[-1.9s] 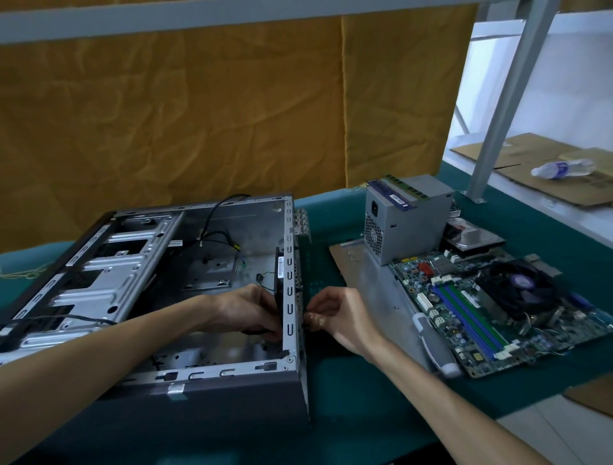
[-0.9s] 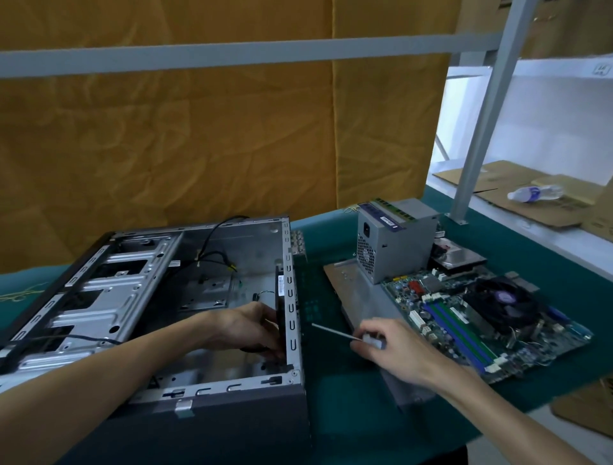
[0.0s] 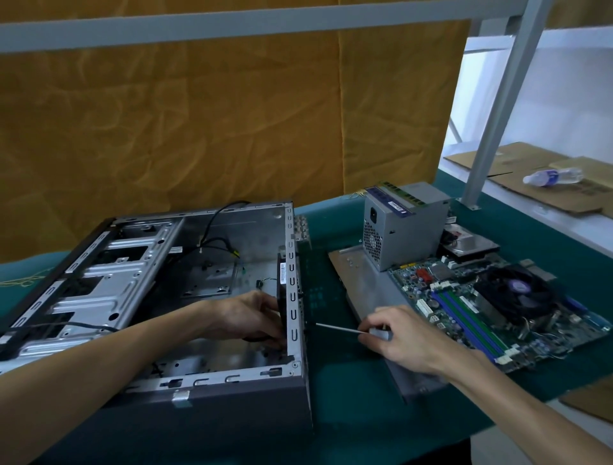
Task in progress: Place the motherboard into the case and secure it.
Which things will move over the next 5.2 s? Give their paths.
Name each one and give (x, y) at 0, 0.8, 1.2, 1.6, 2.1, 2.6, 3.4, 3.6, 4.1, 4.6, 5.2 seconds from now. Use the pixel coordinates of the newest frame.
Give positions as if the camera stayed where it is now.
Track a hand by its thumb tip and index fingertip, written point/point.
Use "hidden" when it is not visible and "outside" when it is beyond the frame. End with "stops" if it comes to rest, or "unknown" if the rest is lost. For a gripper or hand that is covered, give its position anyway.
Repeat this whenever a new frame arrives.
gray and white screwdriver: (377, 334) (377, 333) (379, 325) (378, 327) (379, 313) (378, 309) stops
right hand: (357, 335)/(359, 335) (357, 336)/(359, 334) (384, 331)/(358, 307) (385, 341)/(372, 327) (389, 320)/(387, 305) (385, 292)/(388, 298) (388, 301)/(388, 300) (389, 292)/(387, 298) (386, 293)/(388, 300) (385, 292)/(385, 304) (386, 297)/(385, 297)

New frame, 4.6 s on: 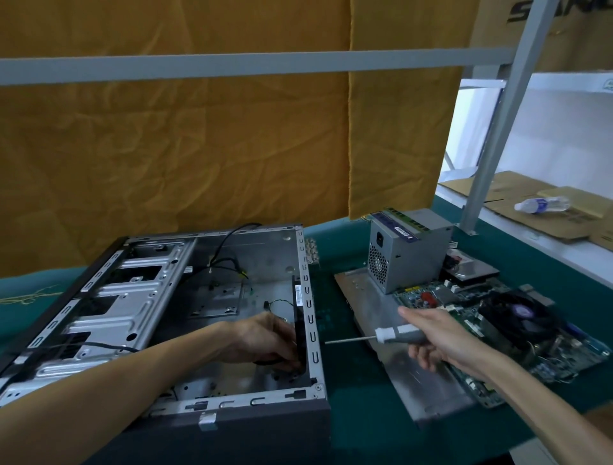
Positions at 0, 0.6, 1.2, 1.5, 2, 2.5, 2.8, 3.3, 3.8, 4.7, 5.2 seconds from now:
right hand: (395, 315)/(394, 327) (396, 320)/(394, 320) (400, 325)/(399, 322) (400, 328)/(399, 324) (397, 324)/(399, 324) (399, 323)/(398, 325) (400, 326)/(398, 322) (397, 321)/(395, 327) (396, 319)/(399, 335) (390, 319)/(400, 337) (388, 327)/(397, 352)

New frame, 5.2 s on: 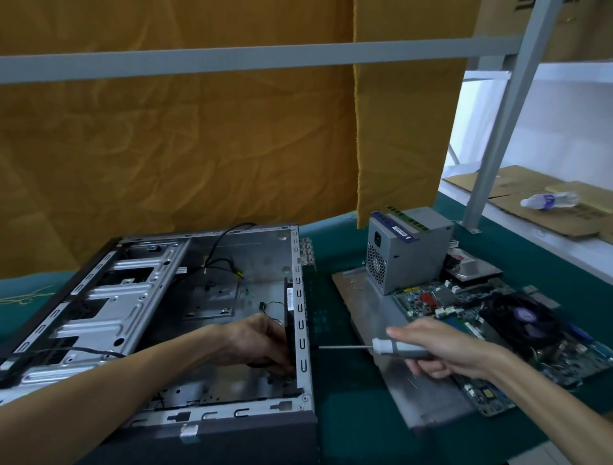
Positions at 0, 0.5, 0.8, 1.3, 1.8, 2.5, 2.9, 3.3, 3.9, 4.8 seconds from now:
open metal computer case: (179, 338) (165, 351) (160, 358) (175, 339) (188, 334) stops
gray and white screwdriver: (384, 347) (397, 277) (297, 250) (289, 281) (426, 319) (404, 333) (342, 407) outside (370, 424) (404, 368)
small black screw: hidden hidden hidden hidden hidden hidden (301, 389) hidden hidden (252, 421)
left hand: (288, 369)/(298, 367) (304, 270)/(291, 290) (308, 322)/(289, 300) (260, 362)/(271, 318) (357, 365)/(373, 349) (355, 353)/(362, 351) (298, 396)/(306, 384) (233, 406)/(243, 396) (242, 411)/(255, 413) (247, 411)/(260, 423)
right hand: (383, 330)/(393, 355) (383, 289)/(387, 288) (278, 261)/(280, 242) (267, 287)/(291, 292) (413, 319)/(418, 331) (399, 335)/(408, 350) (303, 394)/(302, 396) (314, 454)/outside (353, 423)/(344, 415) (259, 426)/(254, 422)

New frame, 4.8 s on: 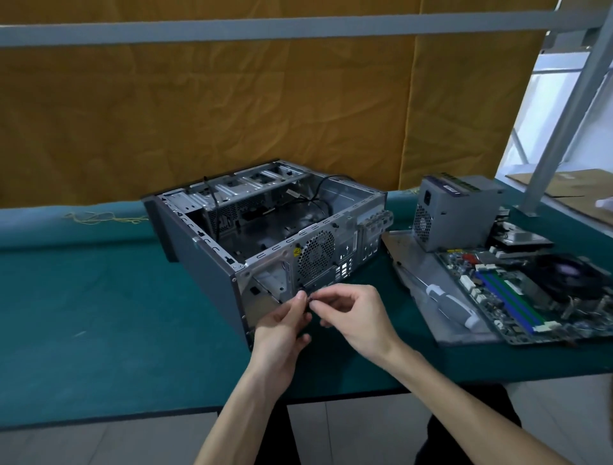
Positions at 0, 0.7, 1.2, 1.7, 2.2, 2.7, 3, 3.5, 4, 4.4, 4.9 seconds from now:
left hand: (305, 293)/(316, 300) (289, 297)/(285, 282) (298, 305)/(302, 282) stops
right hand: (314, 303)/(311, 299) (312, 298)/(314, 301) (306, 299)/(305, 300) (306, 296)/(303, 296) (304, 294)/(302, 294) (306, 294)/(300, 294) (307, 293)/(303, 293) (306, 295)/(300, 291) (308, 295)/(306, 296) stops

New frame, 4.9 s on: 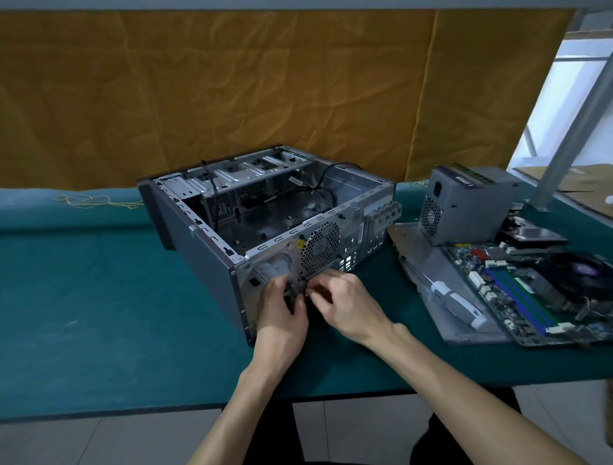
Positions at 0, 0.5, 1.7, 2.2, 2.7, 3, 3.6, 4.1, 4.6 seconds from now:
gray and white screwdriver: (447, 293) (447, 293) hidden (410, 305) (383, 333) (384, 327) (338, 290) (335, 290) (349, 303)
left hand: (299, 296)/(303, 279) (298, 296)/(301, 281) (307, 287)/(301, 293) (307, 286)/(301, 293) (309, 286)/(299, 291) (308, 288)/(300, 296) (303, 290)/(309, 288) (300, 292)/(305, 281) (307, 294)/(315, 297)
right hand: (310, 291)/(308, 290) (308, 292)/(312, 291) (419, 281)/(436, 261) (399, 300)/(400, 301) (369, 328)/(367, 325) (368, 324)/(368, 322) (310, 291)/(313, 299) (312, 292)/(313, 290) (311, 301)/(314, 298)

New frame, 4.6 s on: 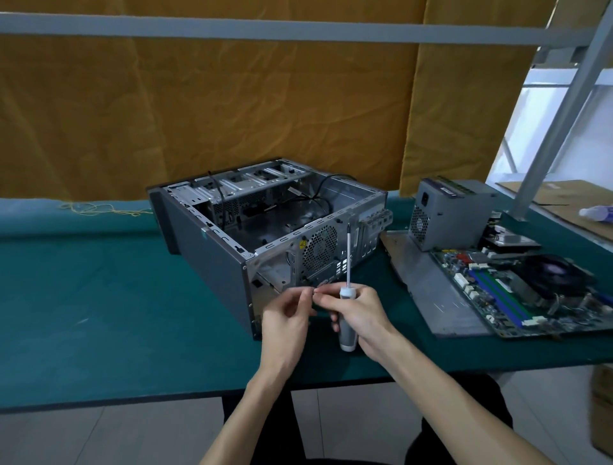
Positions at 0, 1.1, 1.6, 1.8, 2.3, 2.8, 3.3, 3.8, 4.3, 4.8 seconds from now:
gray and white screwdriver: (348, 294) hidden (391, 310) stops
left hand: (308, 291)/(316, 294) (310, 286)/(320, 304) (304, 286)/(311, 302) (295, 296)/(284, 283) (299, 296)/(302, 281) (300, 295)/(299, 279) (300, 295)/(298, 280) (301, 294)/(301, 283) (303, 291)/(310, 278) (303, 292)/(307, 279)

